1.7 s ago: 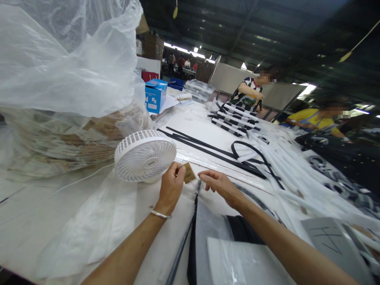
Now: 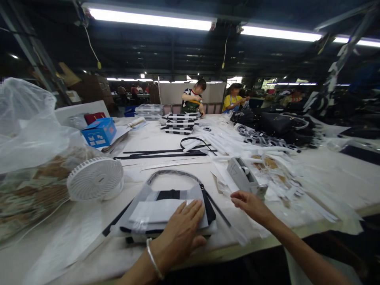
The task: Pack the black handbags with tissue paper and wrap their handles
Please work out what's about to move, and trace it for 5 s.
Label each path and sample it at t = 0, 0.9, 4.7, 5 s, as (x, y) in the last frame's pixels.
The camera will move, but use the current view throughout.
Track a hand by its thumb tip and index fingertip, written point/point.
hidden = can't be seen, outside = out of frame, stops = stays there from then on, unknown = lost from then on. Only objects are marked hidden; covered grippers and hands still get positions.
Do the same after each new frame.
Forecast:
black handbag wrapped in tissue: (166, 212) (165, 213) (165, 212) (172, 222)
coiled wrapped strap: hidden hidden (236, 141) (185, 166)
left hand: (205, 241)/(207, 208) (207, 236)/(218, 221) (150, 180)/(151, 178) (150, 185)/(153, 180)
right hand: (232, 199)/(230, 201) (229, 187)/(228, 190) (238, 139)/(236, 138) (183, 162)/(177, 166)

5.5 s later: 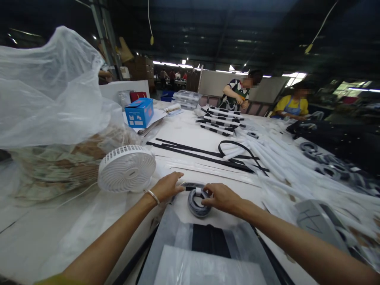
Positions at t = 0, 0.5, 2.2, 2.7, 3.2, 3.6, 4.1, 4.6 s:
coiled wrapped strap: (199, 203) (193, 197) hidden (189, 193) stops
left hand: (182, 188)/(183, 176) (184, 184)/(188, 185) unknown
right hand: (204, 203)/(204, 193) (196, 190)/(196, 188) unknown

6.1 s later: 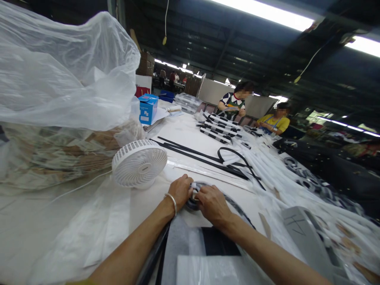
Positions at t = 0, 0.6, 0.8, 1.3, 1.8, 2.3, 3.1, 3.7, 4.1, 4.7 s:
black handbag wrapped in tissue: (208, 257) (208, 257) (208, 257) (204, 243) (204, 239) (204, 245) (210, 261) (208, 262) (208, 262) (215, 271)
coiled wrapped strap: (194, 197) (195, 197) (194, 197) (197, 196) (197, 198) (193, 205) (198, 214) stops
left hand: (191, 188)/(193, 186) (192, 188)/(194, 185) (192, 186)/(194, 183) (191, 175)/(190, 189) (197, 181)/(196, 183) (195, 187)/(193, 191) (191, 193)/(192, 193) (191, 190)/(192, 192) (190, 190)/(191, 192) (193, 195)/(194, 194)
right hand: (196, 199)/(197, 203) (195, 192)/(196, 197) (194, 187)/(191, 188) (199, 185)/(197, 189) (198, 187)/(194, 188) (193, 193)/(192, 196) (195, 199)/(193, 201) (194, 196)/(192, 196) (195, 202)/(194, 200) (194, 203)/(193, 199)

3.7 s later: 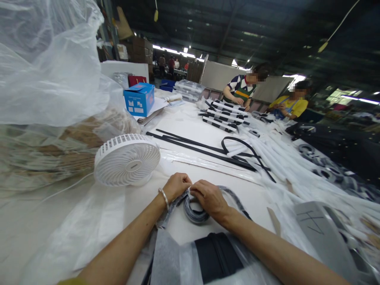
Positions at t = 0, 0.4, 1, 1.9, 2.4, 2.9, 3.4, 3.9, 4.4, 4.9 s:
black handbag wrapped in tissue: (208, 261) (208, 261) (219, 280) stops
left hand: (190, 185)/(191, 187) (189, 185)/(191, 187) (191, 191)/(193, 190) (191, 197)/(193, 193) (191, 196)/(193, 198) (194, 194)/(192, 194) (197, 197)/(193, 194) (190, 197)/(192, 199) stops
right hand: (193, 192)/(190, 191) (194, 198)/(193, 196) (194, 199)/(193, 194) (192, 197)/(196, 196) (220, 202)/(219, 197) outside outside (255, 227)/(250, 213) (194, 193)/(201, 189) (190, 194)/(196, 196)

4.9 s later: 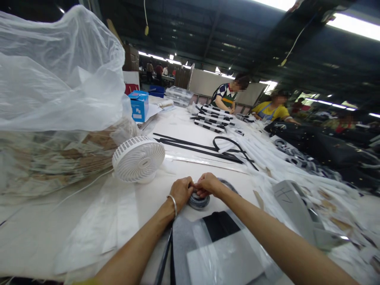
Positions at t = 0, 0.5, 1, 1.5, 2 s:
coiled wrapped strap: (199, 198) (198, 198) (201, 192) (203, 188) (203, 188)
left hand: (191, 187)/(194, 188) (191, 187)/(193, 188) (189, 176)/(188, 180) (183, 169)/(184, 170) (189, 175)/(185, 169)
right hand: (192, 185)/(197, 185) (196, 190)/(192, 185) (197, 184)/(195, 180) (210, 183)/(206, 166) (242, 255)/(233, 222)

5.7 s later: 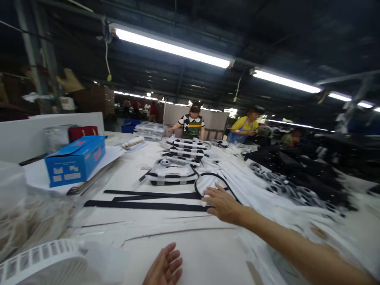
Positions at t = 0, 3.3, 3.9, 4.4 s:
black handbag with gold studs: hidden (288, 162) (302, 164) outside
right hand: (209, 210)/(201, 201) (293, 167)/(293, 173) (314, 158)/(310, 157) outside

